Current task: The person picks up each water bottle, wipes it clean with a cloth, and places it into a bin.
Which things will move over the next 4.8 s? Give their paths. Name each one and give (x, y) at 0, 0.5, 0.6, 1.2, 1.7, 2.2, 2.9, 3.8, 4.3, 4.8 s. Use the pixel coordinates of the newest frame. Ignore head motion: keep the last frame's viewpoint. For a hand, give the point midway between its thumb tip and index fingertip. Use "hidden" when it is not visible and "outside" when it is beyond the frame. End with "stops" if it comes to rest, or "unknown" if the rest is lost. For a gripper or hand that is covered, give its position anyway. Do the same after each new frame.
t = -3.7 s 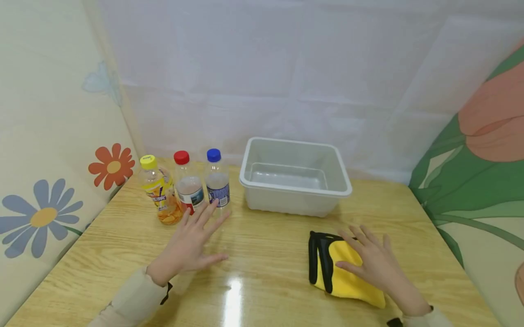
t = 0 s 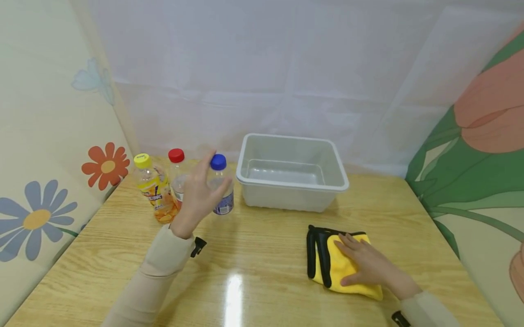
clear bottle with blue cap: (221, 189) (233, 203) (235, 207) (251, 214) (260, 216) (260, 215) (259, 216) (261, 216) (263, 217) (268, 218)
yellow cloth with black trim: (341, 263) (341, 263) (341, 263) (339, 263) (338, 263) (337, 267) (338, 262) (329, 234) (318, 222) (307, 213)
left hand: (226, 164) (239, 181) (244, 185) (263, 194) (273, 196) (271, 198) (259, 199) (259, 208) (263, 208) (267, 209)
right hand: (343, 264) (341, 263) (340, 263) (340, 263) (338, 264) (337, 267) (341, 262) (335, 233) (324, 223) (314, 215)

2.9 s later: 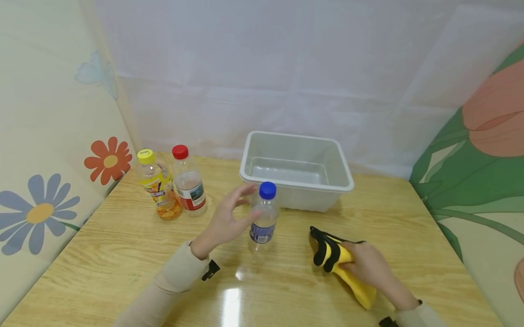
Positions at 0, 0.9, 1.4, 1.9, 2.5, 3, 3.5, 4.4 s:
yellow cloth with black trim: (341, 263) (333, 235) (323, 223) (312, 214) (302, 212) (299, 215) (298, 220) (294, 231)
left hand: (263, 198) (263, 207) (267, 207) (271, 208) stops
right hand: (344, 263) (339, 234) (328, 224) (319, 216) (309, 215) (303, 216) (301, 223) (297, 230)

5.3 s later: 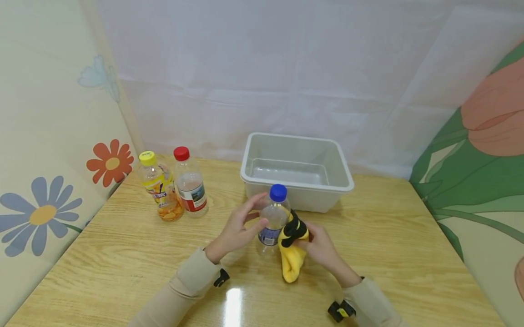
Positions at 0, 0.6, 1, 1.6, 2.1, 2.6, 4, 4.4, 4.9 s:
yellow cloth with black trim: (292, 243) (300, 236) (303, 228) (306, 223) (308, 220) (304, 215) (296, 224) (295, 228) (294, 237)
right hand: (295, 237) (305, 235) (311, 229) (315, 226) (315, 222) (314, 218) (301, 224) (300, 226) (297, 231)

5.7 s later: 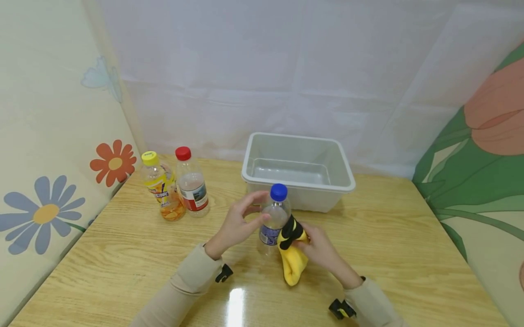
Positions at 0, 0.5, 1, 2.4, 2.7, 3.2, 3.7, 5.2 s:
yellow cloth with black trim: (293, 247) (300, 243) (303, 238) (305, 221) (305, 216) (303, 210) (301, 212) (295, 231)
right hand: (295, 237) (304, 237) (310, 237) (316, 223) (317, 221) (315, 215) (310, 215) (300, 229)

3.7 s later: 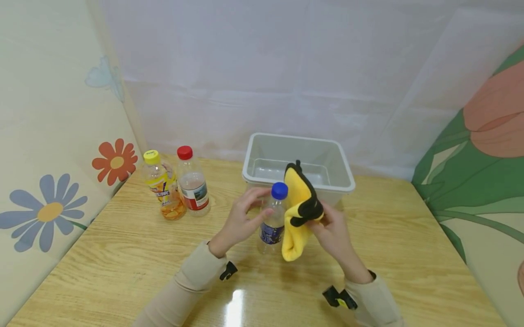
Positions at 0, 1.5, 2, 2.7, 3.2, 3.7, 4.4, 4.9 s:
yellow cloth with black trim: (300, 212) (295, 231) (294, 236) (295, 245) (301, 232) (304, 226) (306, 218) (307, 210)
right hand: (309, 214) (300, 228) (299, 231) (297, 234) (309, 231) (313, 227) (317, 224) (320, 218)

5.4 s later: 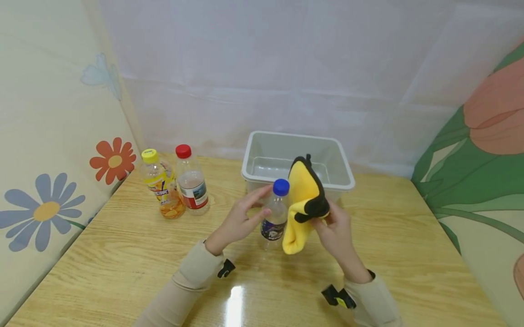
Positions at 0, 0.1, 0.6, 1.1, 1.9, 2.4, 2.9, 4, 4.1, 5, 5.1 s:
yellow cloth with black trim: (304, 205) (304, 205) (302, 206) (299, 211) (295, 221) (294, 226) (291, 236) (297, 233) (298, 230) (304, 220) (305, 218)
right hand: (316, 210) (315, 209) (312, 209) (307, 213) (303, 221) (299, 221) (297, 227) (304, 226) (305, 225) (315, 219) (316, 218)

